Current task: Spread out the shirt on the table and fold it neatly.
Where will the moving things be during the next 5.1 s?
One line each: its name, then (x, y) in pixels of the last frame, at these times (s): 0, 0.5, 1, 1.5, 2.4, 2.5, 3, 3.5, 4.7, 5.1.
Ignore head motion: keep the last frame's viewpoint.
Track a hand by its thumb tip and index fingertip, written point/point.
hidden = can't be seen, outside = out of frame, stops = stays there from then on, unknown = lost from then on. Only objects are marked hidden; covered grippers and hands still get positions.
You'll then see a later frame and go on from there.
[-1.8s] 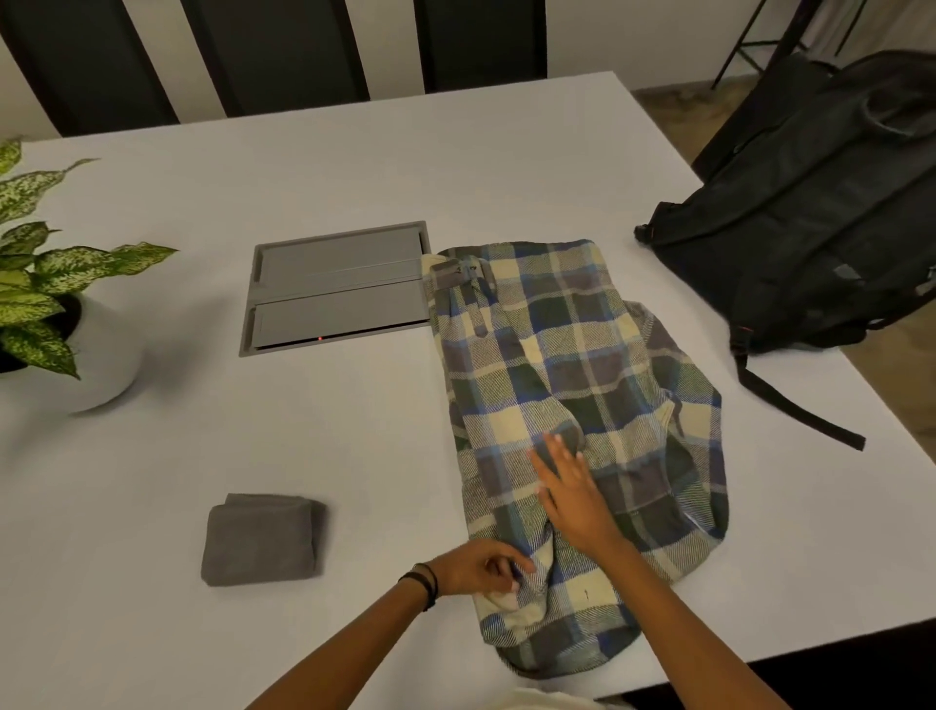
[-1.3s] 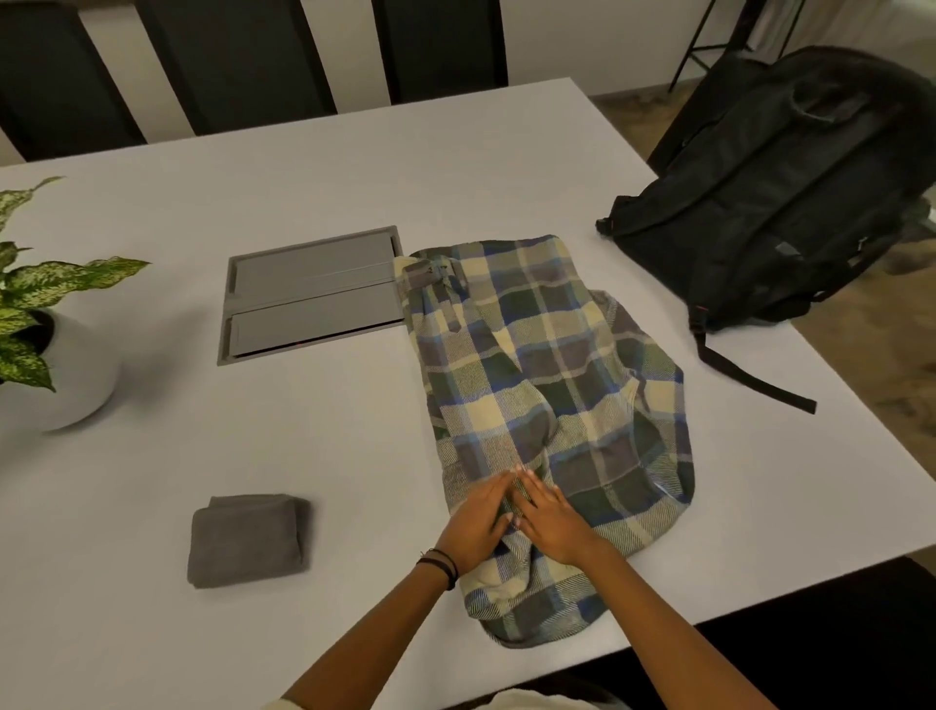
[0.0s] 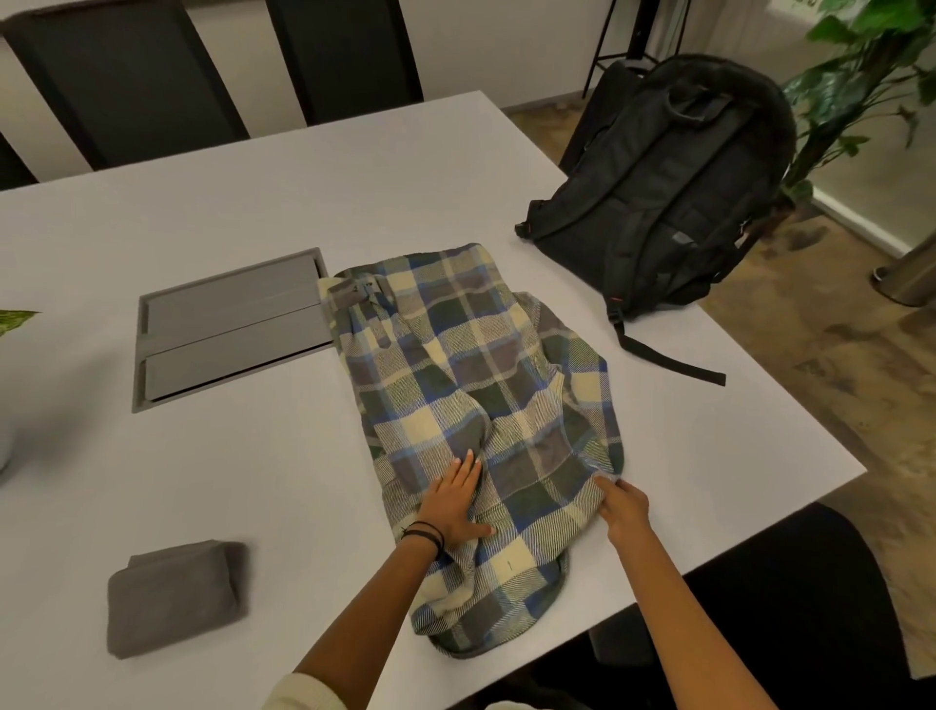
plaid flannel shirt: (477, 432) (476, 434) (469, 436) (473, 432) (458, 435) (455, 437) (449, 438) (448, 439) (448, 420) (444, 401)
left hand: (494, 526)/(477, 455) (488, 454)/(487, 439) (507, 375)/(499, 357) (510, 339)/(516, 350) (435, 374)/(439, 371) (425, 387)/(429, 385) (415, 425)/(421, 418) (418, 433)/(422, 425) (413, 403)/(419, 399) (419, 364)/(424, 359)
right hand: (594, 483)/(597, 480) (578, 459)/(580, 445) (552, 469)/(544, 446) (552, 475)/(545, 451) (515, 499)/(507, 492) (509, 508)/(503, 501) (508, 536)/(497, 521) (513, 549)/(502, 530) (484, 404)/(476, 406) (472, 369)/(462, 362)

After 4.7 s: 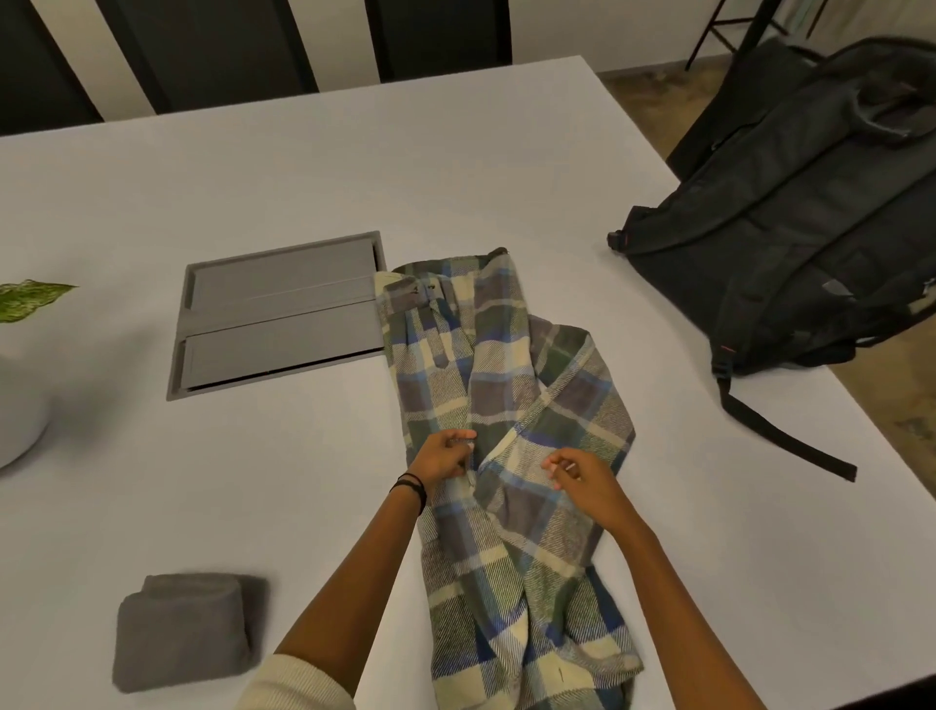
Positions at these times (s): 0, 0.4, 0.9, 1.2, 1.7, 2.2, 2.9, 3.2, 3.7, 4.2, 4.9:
plaid flannel shirt: (506, 476) (504, 450) (504, 428) (504, 417) (504, 409) (500, 405) (497, 411) (498, 408) (502, 412) (503, 409) (495, 411)
left hand: (467, 446)/(474, 439) (480, 399)/(485, 392) (485, 350)/(488, 341) (490, 329)/(491, 318) (494, 292)/(486, 272) (462, 290)/(449, 252) (439, 319)/(424, 282) (446, 288)/(437, 270) (487, 286)/(504, 284) (487, 294)/(496, 285) (486, 332)/(473, 313)
right hand: (554, 467)/(544, 470) (541, 417)/(530, 404) (522, 378)/(517, 356) (517, 363)/(514, 344) (506, 370)/(499, 346) (498, 364)/(492, 336) (476, 379)/(478, 351) (510, 372)/(513, 352) (520, 376)/(518, 380) (519, 378)/(530, 379) (480, 384)/(483, 363)

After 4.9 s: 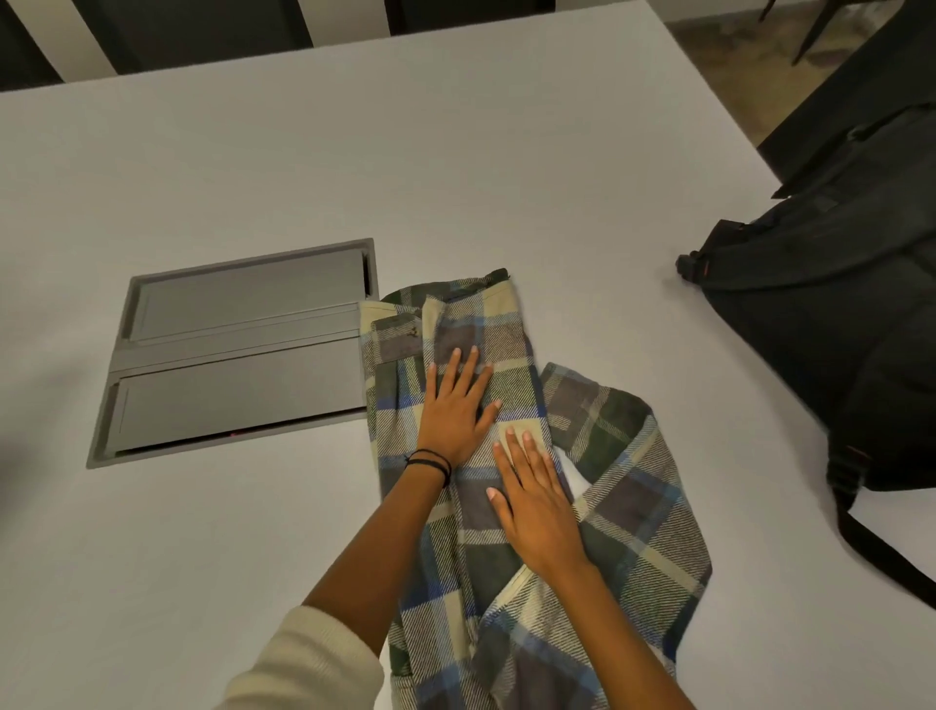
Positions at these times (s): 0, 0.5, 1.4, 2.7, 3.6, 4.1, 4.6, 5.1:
plaid flannel shirt: (512, 515) (522, 549) (526, 679) (512, 694) (515, 624) (517, 618) (507, 646) (503, 654)
left hand: (504, 400)/(488, 364) (494, 450)/(508, 425) (497, 633)/(487, 643) (442, 643)/(449, 616) (537, 573)/(534, 530) (521, 570)/(525, 552) (473, 683)/(479, 676) (513, 467)/(518, 469)
right hand: (492, 482)/(499, 440) (581, 502)/(563, 472) outside outside (676, 614)/(661, 602) (663, 547)/(647, 542) (615, 544)/(625, 498) (586, 592)/(582, 541)

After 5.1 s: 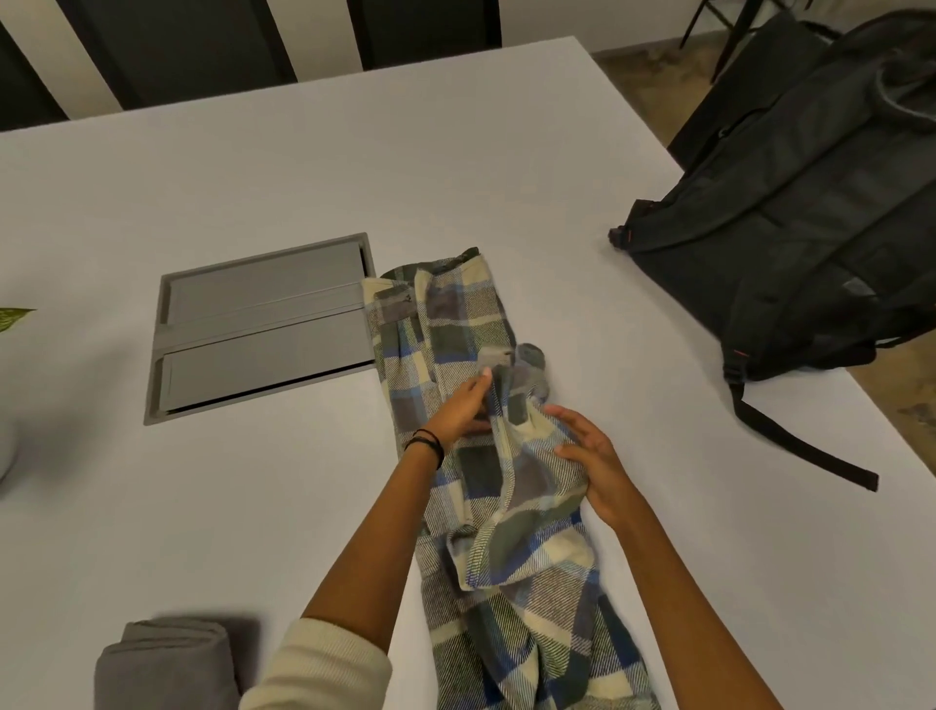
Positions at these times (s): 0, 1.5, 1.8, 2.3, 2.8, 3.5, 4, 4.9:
plaid flannel shirt: (497, 501) (492, 479) (494, 489) (501, 513) (508, 544) (498, 544) (498, 545) (495, 537)
left hand: (494, 371)/(498, 383) (422, 398)/(414, 370) (440, 431)/(439, 412) (463, 503)/(459, 486) (458, 514)/(452, 528) (434, 524)/(426, 522) (436, 542)/(431, 502) (467, 606)/(471, 543)
right hand: (551, 448)/(545, 411) (512, 376)/(505, 344) (528, 427)/(517, 401) (572, 494)/(581, 461) (580, 571)/(581, 592) (584, 620)/(586, 647) (572, 624)/(591, 661) (509, 609)/(514, 545)

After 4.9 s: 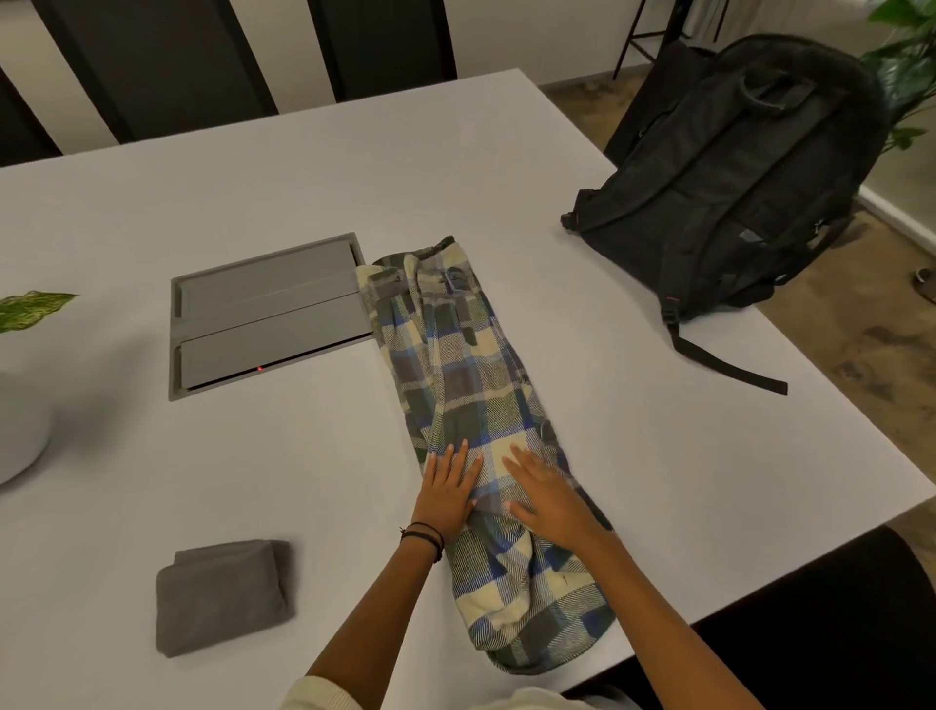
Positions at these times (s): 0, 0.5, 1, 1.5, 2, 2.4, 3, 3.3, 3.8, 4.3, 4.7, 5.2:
plaid flannel shirt: (488, 451) (492, 448) (484, 441) (478, 423) (472, 404) (471, 405) (467, 399) (467, 393) (472, 403) (495, 463) stops
left hand: (470, 513)/(469, 465) (473, 536)/(470, 475) (467, 477)/(473, 455) (463, 428)/(459, 399) (395, 322)/(396, 312) (385, 306)/(359, 309) (398, 290)/(382, 298) (400, 274)/(392, 272) (389, 306)/(375, 300) (407, 429)/(425, 414) (416, 426)/(419, 412) (443, 391)/(434, 371)
right hand: (504, 498)/(504, 451) (498, 510)/(505, 472) (498, 469)/(492, 467) (477, 404)/(467, 388) (473, 315)/(481, 301) (462, 295)/(488, 285) (449, 274)/(455, 266) (460, 267)/(467, 256) (490, 284)/(480, 285) (556, 349)/(514, 367) (526, 386)/(520, 362) (500, 375)/(500, 346)

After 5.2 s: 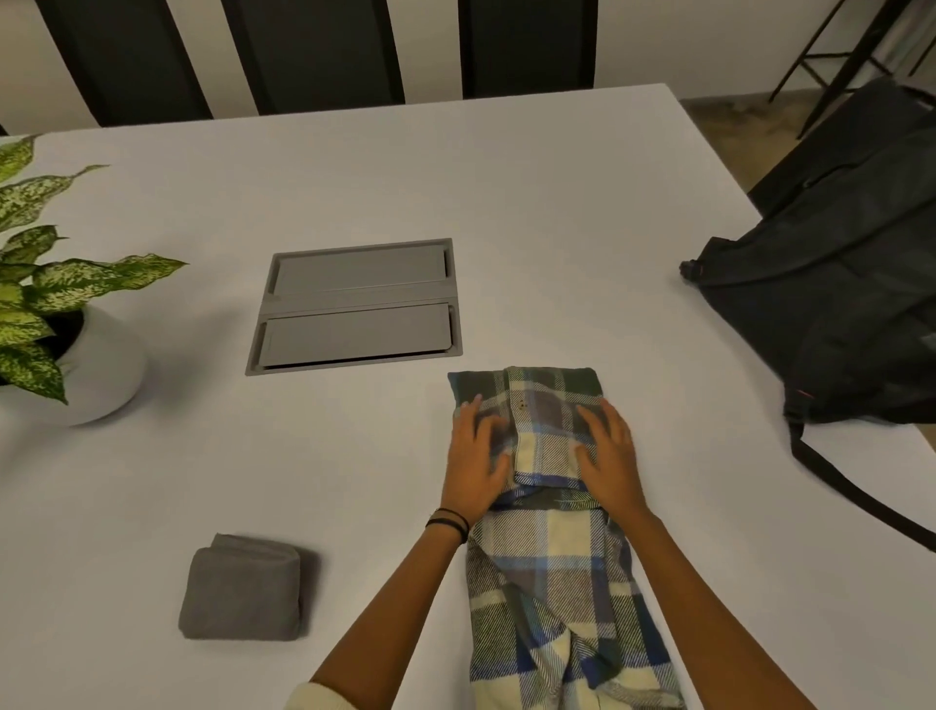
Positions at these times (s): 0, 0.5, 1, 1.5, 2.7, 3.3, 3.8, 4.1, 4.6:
plaid flannel shirt: (547, 539) (546, 538) (546, 536) (546, 543) (555, 590) (548, 588) (549, 549) (547, 502) (542, 471)
left hand: (507, 445)/(501, 419) (525, 479)/(512, 445) (525, 478)/(510, 441) (514, 497)/(514, 456) outside/(515, 676) (491, 661)/(493, 643) (475, 579)/(491, 608) (465, 530)/(488, 535) (458, 447)/(471, 454)
right hand: (574, 439)/(581, 406) (530, 467)/(541, 425) (529, 462)/(542, 424) (536, 476)/(554, 434) (646, 662)/(643, 643) (654, 627)/(657, 645) (666, 564)/(645, 580) (651, 540)/(645, 526) (639, 463)/(632, 454)

